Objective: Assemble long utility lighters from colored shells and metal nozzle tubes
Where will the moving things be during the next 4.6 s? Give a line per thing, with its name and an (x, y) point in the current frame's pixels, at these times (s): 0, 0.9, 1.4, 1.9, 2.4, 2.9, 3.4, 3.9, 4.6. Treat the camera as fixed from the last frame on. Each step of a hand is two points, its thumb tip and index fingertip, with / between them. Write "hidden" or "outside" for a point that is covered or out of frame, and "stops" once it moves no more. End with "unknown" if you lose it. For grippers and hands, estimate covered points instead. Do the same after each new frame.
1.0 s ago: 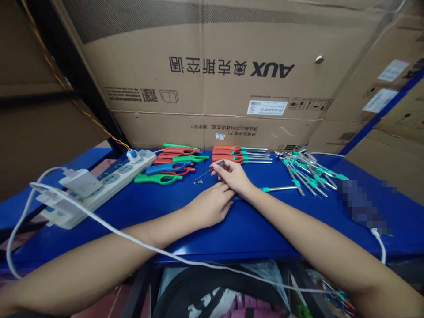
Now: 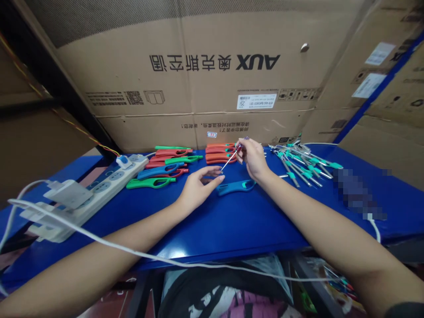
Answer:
blue utility lighter: (241, 185) (241, 185) (241, 185) (241, 186) (232, 188) (241, 186) (237, 188) (232, 188) (231, 189)
small screwdriver: (233, 155) (231, 157) (229, 162) (226, 164) (220, 166) (231, 155) (225, 160) (223, 164) (220, 167)
left hand: (225, 178)/(222, 170) (227, 181)/(225, 184) (228, 190)/(224, 195) (229, 193)/(224, 198) (225, 192)/(224, 192) (226, 185)/(223, 179) (224, 183)/(222, 185) (226, 194)/(226, 179) (224, 194)/(226, 186)
right hand: (238, 136)/(239, 147) (230, 142)/(232, 152) (223, 149)/(229, 158) (218, 161)/(215, 156) (219, 170)/(205, 160) (229, 149)/(223, 133) (224, 160)/(213, 141) (221, 164)/(211, 148) (221, 167)/(208, 152)

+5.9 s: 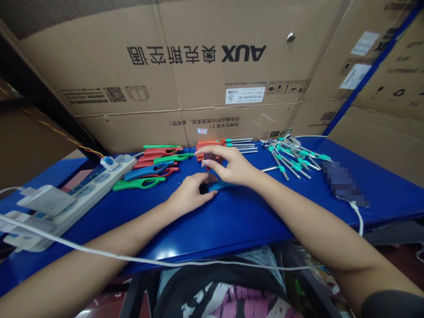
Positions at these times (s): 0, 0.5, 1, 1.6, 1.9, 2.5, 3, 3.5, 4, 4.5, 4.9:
right hand: (206, 161)/(196, 155) (203, 165)/(205, 161) (202, 165)/(203, 160) (206, 159)/(196, 155) (207, 158)/(195, 156) (201, 167)/(201, 163) (204, 163)/(203, 160) (203, 165)/(203, 164) (206, 165)/(198, 165) (202, 162)/(202, 161) (210, 164)/(198, 163)

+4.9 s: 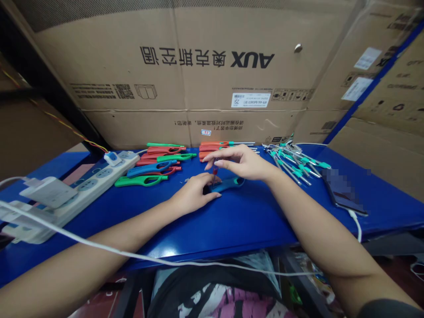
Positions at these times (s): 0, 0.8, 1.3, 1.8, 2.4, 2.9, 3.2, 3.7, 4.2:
blue utility lighter: (231, 184) (222, 186) (239, 191) (235, 190) (233, 187) (235, 177) (223, 139) stops
small screwdriver: (215, 170) (214, 172) (215, 172) (213, 174) (218, 167) (271, 150) (272, 149) (268, 152) (263, 153)
left hand: (221, 195)/(221, 184) (221, 191)/(220, 184) (218, 196)/(222, 185) (219, 195)/(220, 188) (215, 195)/(219, 185) (209, 177)/(214, 172) (200, 145)/(202, 141) (206, 142)/(208, 137) (206, 142)/(207, 138)
right hand: (215, 165)/(203, 163) (208, 167)/(205, 171) (209, 168)/(204, 162) (213, 168)/(199, 167) (217, 158)/(205, 157) (273, 144)/(269, 141) (280, 145)/(276, 144) (273, 166)/(270, 163) (268, 169)/(264, 167)

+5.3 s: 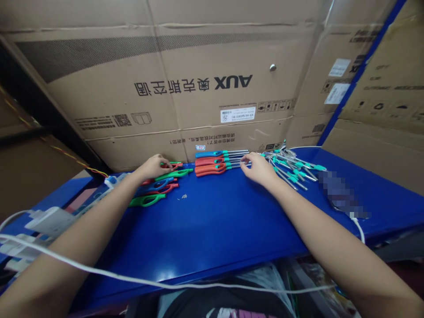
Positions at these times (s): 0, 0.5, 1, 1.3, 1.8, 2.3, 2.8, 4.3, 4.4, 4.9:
red lighter shell half: (171, 165) (173, 155) (227, 189) (226, 197) (218, 197) (218, 194) (222, 192) (230, 188) stops
red lighter shell half: (172, 163) (175, 152) (228, 187) (227, 191) (223, 170) (227, 208) (228, 205) (224, 202) stops
left hand: (173, 169)/(171, 170) (171, 154)/(169, 158) (226, 192)/(226, 192) (224, 202)/(226, 189) (206, 204)/(209, 205) (210, 202)/(212, 198) (216, 214)/(220, 210) (210, 207)/(217, 202) (213, 206)/(220, 201) (251, 169)/(250, 162)
right hand: (242, 164)/(241, 163) (237, 166)/(235, 165) (230, 196)/(228, 191) (234, 194)/(234, 191) (242, 169)/(245, 173) (233, 204)/(243, 200) (275, 166)/(276, 165) (277, 161)/(278, 159) (277, 157)/(278, 158) (276, 146)/(278, 150)

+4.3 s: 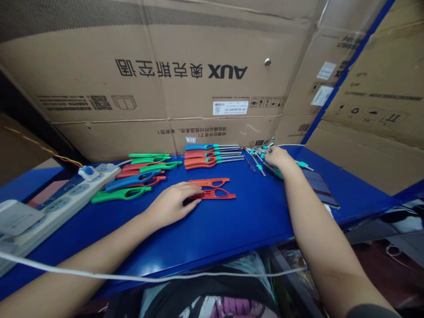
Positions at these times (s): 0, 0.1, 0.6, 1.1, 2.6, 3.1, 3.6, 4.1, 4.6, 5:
metal nozzle tube with teal collar and wires: hidden hidden (269, 147) (260, 150) (258, 157) (258, 155) (258, 159) (261, 147) (246, 173) (237, 178)
left hand: (199, 200)/(206, 195) (202, 199)/(209, 194) (240, 164)/(240, 157) (241, 140)/(240, 142) (244, 139)/(242, 139) (247, 139)/(245, 138) (250, 142)/(250, 140) (243, 131)/(254, 138) (219, 156)/(217, 160) (206, 178)/(201, 180)
right hand: (265, 157)/(266, 155) (265, 153)/(266, 154) (265, 142)/(266, 146) (256, 146)/(259, 151) (252, 154)/(258, 160) (253, 147)/(254, 153) (249, 150)/(254, 158) (256, 133)/(256, 143) (235, 176)/(228, 165) (222, 184)/(227, 190)

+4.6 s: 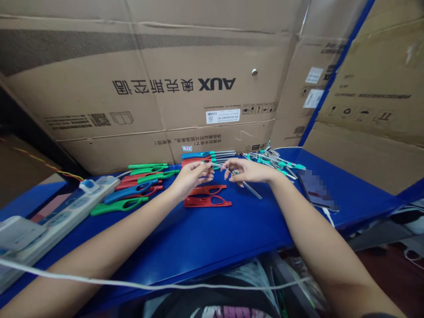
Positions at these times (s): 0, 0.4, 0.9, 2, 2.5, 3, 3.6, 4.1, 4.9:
metal nozzle tube with teal collar and wires: (240, 179) (231, 185) (221, 187) (213, 192) (210, 189) (207, 190) (209, 186) (208, 183) (209, 182)
left hand: (212, 164)/(211, 168) (199, 186)/(196, 188) (205, 201)/(206, 186) (193, 185)/(194, 188) (196, 188)/(196, 191) (200, 193)/(196, 197) (189, 183)/(186, 192) (191, 187)/(194, 182) (190, 188)/(193, 186)
right hand: (229, 183)/(222, 171) (216, 192)/(222, 197) (209, 192)/(217, 198) (208, 196)/(205, 194) (203, 192)/(204, 192) (202, 196)/(198, 195) (212, 191)/(201, 189) (209, 188)/(207, 188) (212, 186)/(213, 188)

